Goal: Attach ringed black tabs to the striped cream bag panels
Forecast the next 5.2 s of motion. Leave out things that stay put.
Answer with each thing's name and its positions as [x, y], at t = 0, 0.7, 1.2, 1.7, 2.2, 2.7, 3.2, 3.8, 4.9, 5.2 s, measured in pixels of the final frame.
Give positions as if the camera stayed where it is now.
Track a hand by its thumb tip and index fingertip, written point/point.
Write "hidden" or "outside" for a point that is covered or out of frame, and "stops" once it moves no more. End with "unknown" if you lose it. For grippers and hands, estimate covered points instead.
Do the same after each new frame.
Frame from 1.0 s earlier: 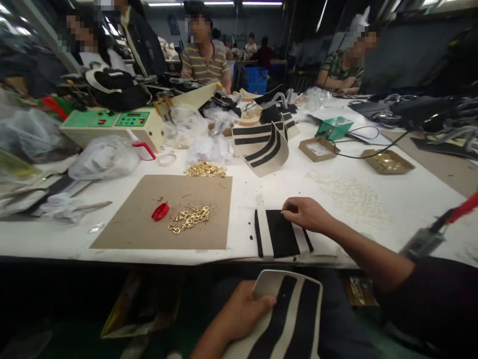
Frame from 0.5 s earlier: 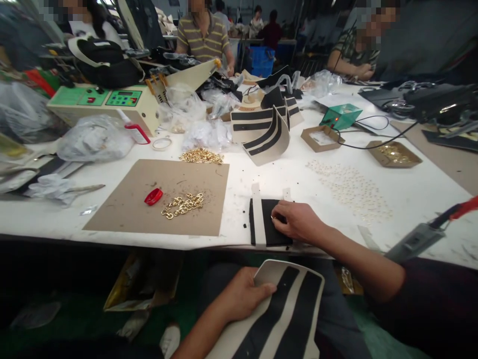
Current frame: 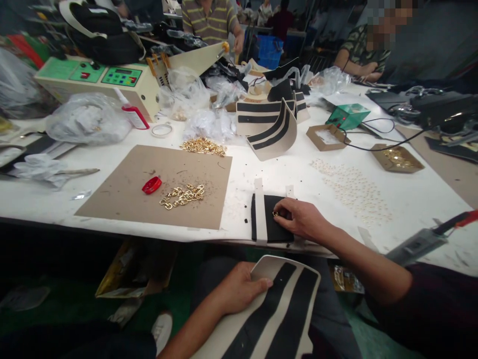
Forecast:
striped cream bag panel: [270, 311] [267, 310] [266, 308] [265, 307] [260, 309] [264, 356] [306, 353] [292, 274] [291, 269] [290, 268]
gold ring fitting: [275, 211] [275, 213] [275, 213] [274, 212] [275, 213] [283, 218] [295, 226] hidden hidden hidden
left hand: [274, 281]/[266, 292] [275, 281]/[268, 291] [276, 279]/[271, 287] [276, 278]/[273, 286] [268, 271]/[266, 276] [246, 272]/[242, 250] [294, 282]/[287, 269] [278, 217]/[274, 213] [273, 210]/[266, 200] [277, 212]/[278, 200]
right hand: [278, 218]/[277, 215] [281, 222]/[277, 218] [280, 217]/[276, 216] [279, 215]/[276, 217] [280, 216]/[277, 216] [288, 280]/[283, 277] [310, 267]/[300, 250] [288, 216]/[291, 221] [283, 210]/[285, 209] [282, 211]/[282, 208]

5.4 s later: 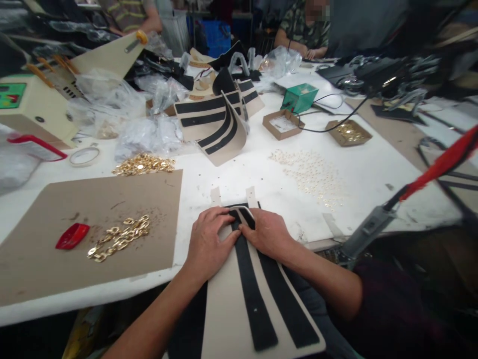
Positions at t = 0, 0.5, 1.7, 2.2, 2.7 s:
striped cream bag panel: [252, 294] [246, 268] [253, 285] [251, 290] [249, 294]
right hand: [242, 225]/[243, 219] [293, 196]/[294, 189] [291, 200]/[294, 204] [268, 205]/[267, 207] [237, 228]/[238, 232]

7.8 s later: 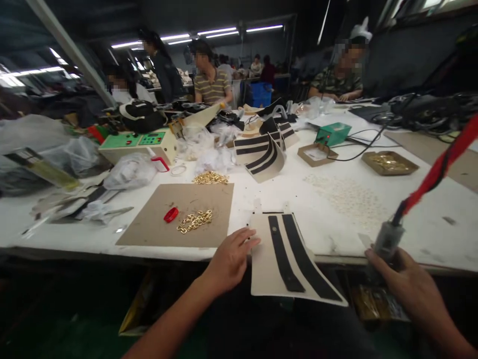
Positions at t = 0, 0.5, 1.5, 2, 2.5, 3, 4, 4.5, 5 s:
striped cream bag panel: [285, 257] [275, 219] [233, 270] [219, 282] [234, 278] [249, 274] [254, 276] [254, 276] [255, 272]
gold ring fitting: hidden hidden hidden [201, 221] hidden hidden hidden [273, 225] [273, 225]
left hand: [245, 255]/[262, 242] [267, 227]/[269, 225] [218, 269]/[229, 262] [203, 291]/[214, 281] [89, 309]/[143, 275] [227, 289]/[236, 277] [243, 276]/[243, 271] [243, 276]/[245, 269] [245, 273]/[248, 268]

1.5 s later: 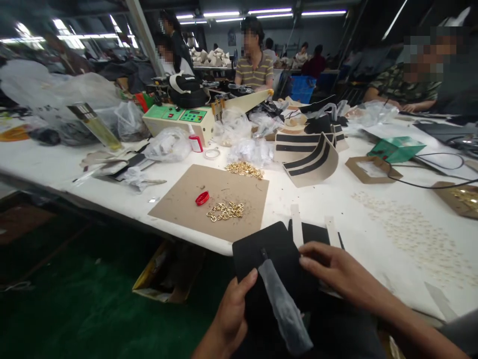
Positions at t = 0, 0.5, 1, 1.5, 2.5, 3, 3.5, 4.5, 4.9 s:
striped cream bag panel: [275, 279] [253, 285] [271, 286] [288, 288] [293, 291] [292, 291] [294, 287] stops
gold ring fitting: hidden [236, 211] hidden hidden hidden [318, 238] [317, 239] [315, 239] [321, 242]
left hand: [256, 271]/[266, 266] [238, 290]/[244, 280] [132, 277]/[177, 252] [267, 299]/[268, 283] [283, 288]/[277, 279] [284, 288]/[279, 278] stops
right hand: [301, 258]/[302, 262] [241, 218]/[238, 217] unknown

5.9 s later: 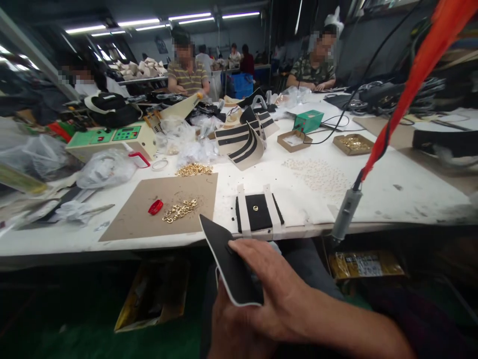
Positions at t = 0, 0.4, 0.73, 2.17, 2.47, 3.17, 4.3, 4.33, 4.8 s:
striped cream bag panel: [232, 264] [286, 272] [270, 276] [268, 248] [275, 256] [294, 275] [303, 289] [300, 289] [283, 275]
gray electric screwdriver: [345, 214] [345, 214] [345, 214] hidden hidden hidden [353, 187] [359, 183] [344, 207]
left hand: [273, 307]/[248, 260] [246, 222]/[242, 211] [259, 228]/[257, 224] [260, 240]/[259, 234] unknown
right hand: [234, 311]/[231, 245] [275, 219]/[268, 220] [267, 225]/[263, 226] unknown

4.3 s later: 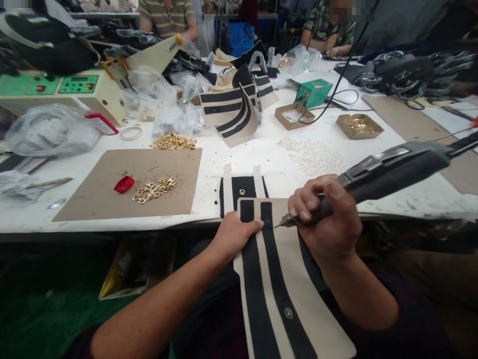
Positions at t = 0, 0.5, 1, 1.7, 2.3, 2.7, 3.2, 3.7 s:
striped cream bag panel: [280, 287] [264, 271] [260, 279] [252, 241] [251, 228] [251, 228] [251, 231] [244, 227]
gray electric screwdriver: [377, 177] [337, 198] stops
left hand: [266, 223]/[263, 219] [251, 216]/[249, 211] [248, 221]/[247, 216] [239, 193]/[240, 192] [237, 190]/[237, 190] [237, 190]/[237, 190] [236, 191]/[233, 186] [239, 194]/[239, 177]
right hand: [322, 183]/[318, 196] [318, 202]/[322, 198] [308, 217]/[319, 199] [247, 189]/[251, 192] [247, 186]/[249, 188] unknown

